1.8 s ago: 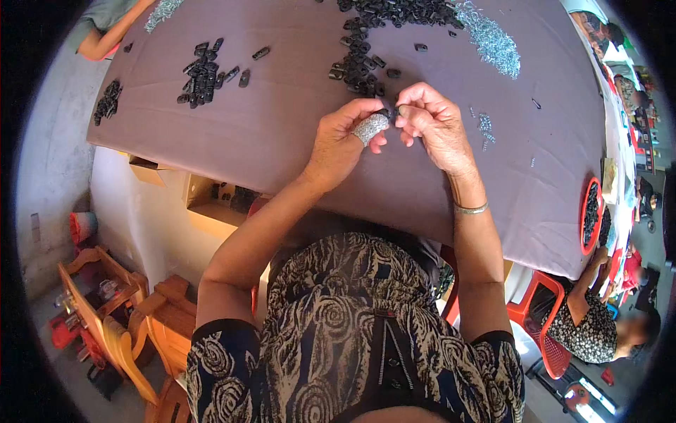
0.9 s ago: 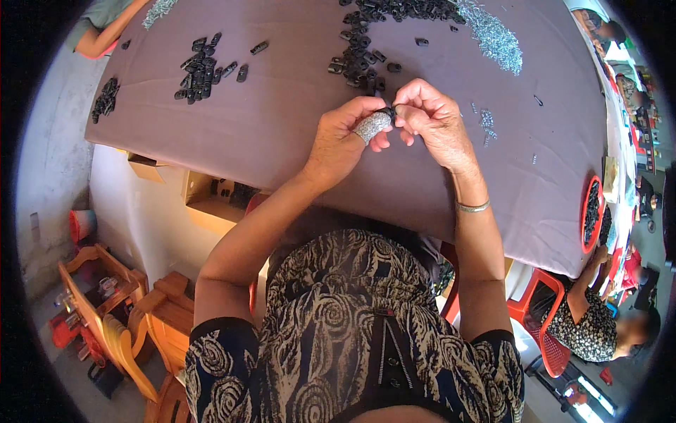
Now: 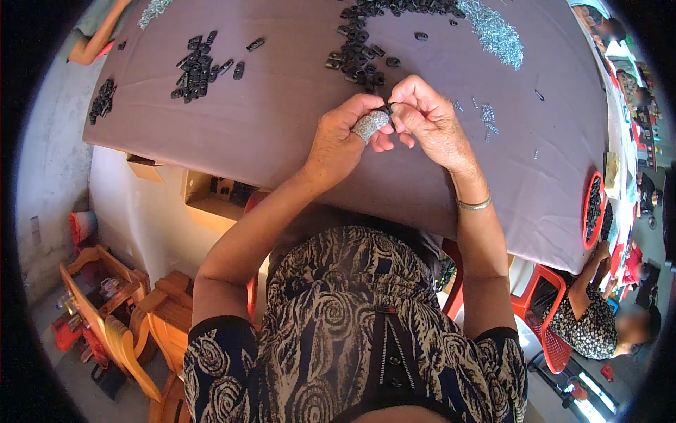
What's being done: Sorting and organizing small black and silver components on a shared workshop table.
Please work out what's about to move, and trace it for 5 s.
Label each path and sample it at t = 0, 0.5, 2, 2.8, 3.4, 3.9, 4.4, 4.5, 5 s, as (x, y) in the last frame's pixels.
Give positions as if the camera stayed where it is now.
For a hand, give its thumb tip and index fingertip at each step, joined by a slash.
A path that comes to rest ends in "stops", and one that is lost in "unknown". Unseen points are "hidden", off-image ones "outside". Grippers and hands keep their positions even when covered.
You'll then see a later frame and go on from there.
left hand: (378, 121)/(388, 110) (374, 129)/(387, 113) (377, 117)/(389, 100) (381, 132)/(388, 105) (376, 134)/(383, 108) (366, 129)/(376, 107) (361, 126)/(371, 111) (365, 128)/(371, 111) (380, 146)/(388, 128)
right hand: (399, 106)/(394, 106) (398, 112)/(394, 117) (405, 87)/(389, 126) (382, 100)/(378, 132) (375, 111)/(371, 136) (365, 113)/(372, 142) (361, 111)/(360, 142) (362, 111)/(357, 142) (364, 147)/(372, 155)

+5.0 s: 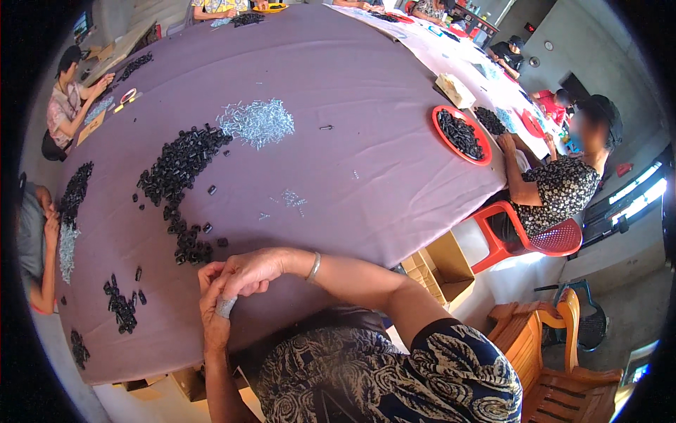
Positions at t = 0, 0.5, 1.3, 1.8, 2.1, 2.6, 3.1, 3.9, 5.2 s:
left hand: (236, 290)/(233, 275) (216, 282)/(213, 270) stops
right hand: (229, 299)/(238, 299) (213, 277)/(232, 279) (223, 270)/(222, 272) (224, 269)/(222, 267) stops

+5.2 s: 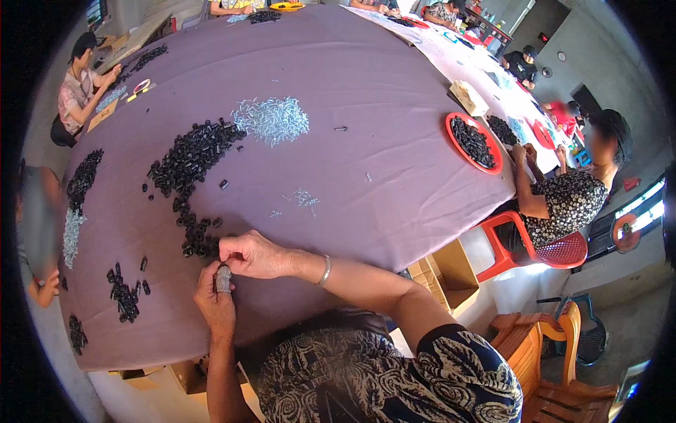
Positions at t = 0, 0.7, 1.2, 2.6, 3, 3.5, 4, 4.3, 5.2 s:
black plastic cord lock: (224, 265) (225, 265) (224, 265) hidden hidden (148, 276) hidden hidden hidden
left hand: (222, 275)/(221, 263) (223, 273)/(222, 263) (222, 274)/(220, 262) (235, 269)/(230, 258) (208, 272)/(200, 259) (151, 281)/(144, 277) (145, 281)/(140, 273) (146, 272)/(142, 262) (210, 258)/(205, 247)
right hand: (232, 261)/(230, 258) (234, 265)/(233, 260) (233, 263)/(231, 260) (238, 260)/(237, 260) (237, 256)/(240, 258) (239, 236)/(240, 239) (238, 234)/(241, 237) (240, 229)/(241, 232) (244, 232)/(238, 227)

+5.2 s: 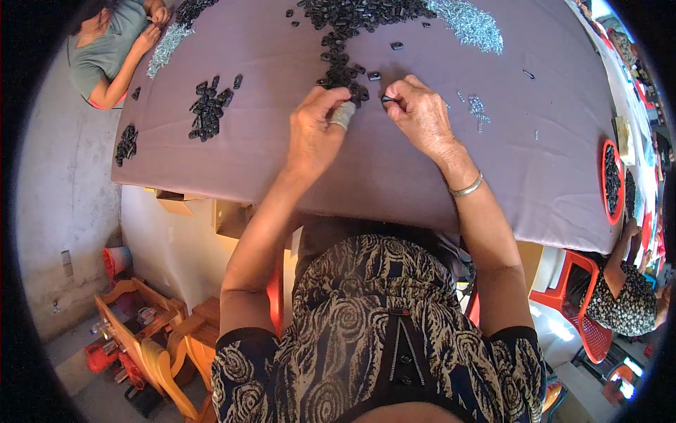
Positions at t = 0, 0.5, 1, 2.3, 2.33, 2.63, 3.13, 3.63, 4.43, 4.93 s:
black plastic cord lock housing: (388, 98) (383, 101) (372, 108) (383, 111) (382, 112) (382, 111) (383, 113) (386, 121) (328, 86) (328, 86)
left hand: (346, 108)/(348, 93) (376, 118)/(378, 93) (362, 116)/(370, 102) (378, 121)/(384, 108) (378, 120)/(384, 107) (376, 119)/(381, 105) (376, 121)/(384, 107) (380, 131)/(391, 115) (328, 95)/(330, 83) (328, 93)/(331, 82)
right hand: (394, 103)/(392, 94) (388, 107)/(387, 100) (378, 118)/(381, 110) (427, 99)/(427, 98) (421, 98)/(419, 98) (399, 103)/(392, 99) (397, 110)/(391, 103) (393, 117)/(397, 113) (391, 75)/(388, 73) (380, 83)/(374, 73)

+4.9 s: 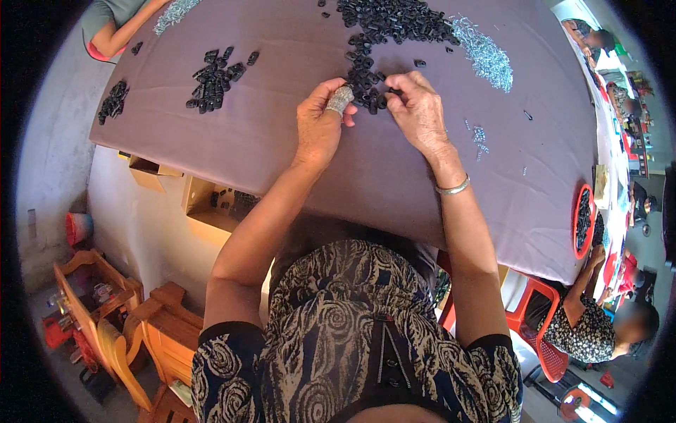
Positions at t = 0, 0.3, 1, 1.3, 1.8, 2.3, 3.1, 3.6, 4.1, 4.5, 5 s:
black plastic cord lock housing: (348, 86) (350, 86) (391, 118) (397, 125) (396, 126) (393, 123) (397, 128) (397, 129) (395, 131) (391, 121) (395, 120)
black plastic plunger: hidden (374, 93) (400, 118) (403, 127) (407, 121) (398, 122) (402, 127) (402, 128) (398, 130) (398, 126) (399, 121)
left hand: (345, 93)/(350, 82) (348, 95)/(351, 83) (384, 125)/(392, 114) (389, 132)/(397, 122) (390, 133)/(398, 122) (389, 130)/(396, 119) (391, 136)/(400, 125) (387, 137)/(398, 126) (385, 140)/(400, 127) (372, 135)/(393, 115) (383, 132)/(394, 117)
right hand: (396, 95)/(393, 84) (381, 96)/(378, 90) (407, 112)/(403, 111) (409, 122)/(404, 118) (412, 119)/(407, 114) (407, 120)/(403, 117) (410, 126)/(408, 123) (408, 129)/(404, 128) (404, 129)/(401, 133) (398, 122)/(396, 126) (412, 113)/(401, 121)

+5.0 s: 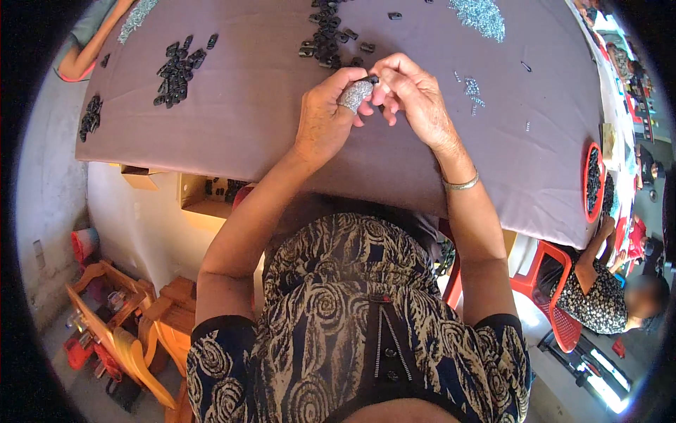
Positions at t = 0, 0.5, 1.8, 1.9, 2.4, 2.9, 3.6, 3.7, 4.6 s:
left hand: (360, 94)/(370, 77) (368, 107)/(379, 84) (364, 110)/(373, 92) (366, 108)/(372, 91) (361, 106)/(369, 91) (360, 108)/(368, 90) (360, 108)/(368, 88) (361, 105)/(369, 86) (351, 96)/(357, 66)
right hand: (388, 69)/(377, 80) (376, 72)/(375, 112) (330, 104)/(337, 109) (332, 102)/(341, 110) (334, 103)/(344, 108) (334, 103)/(340, 108) (341, 103)/(349, 108) (341, 102)/(346, 106) (359, 74)/(348, 105)

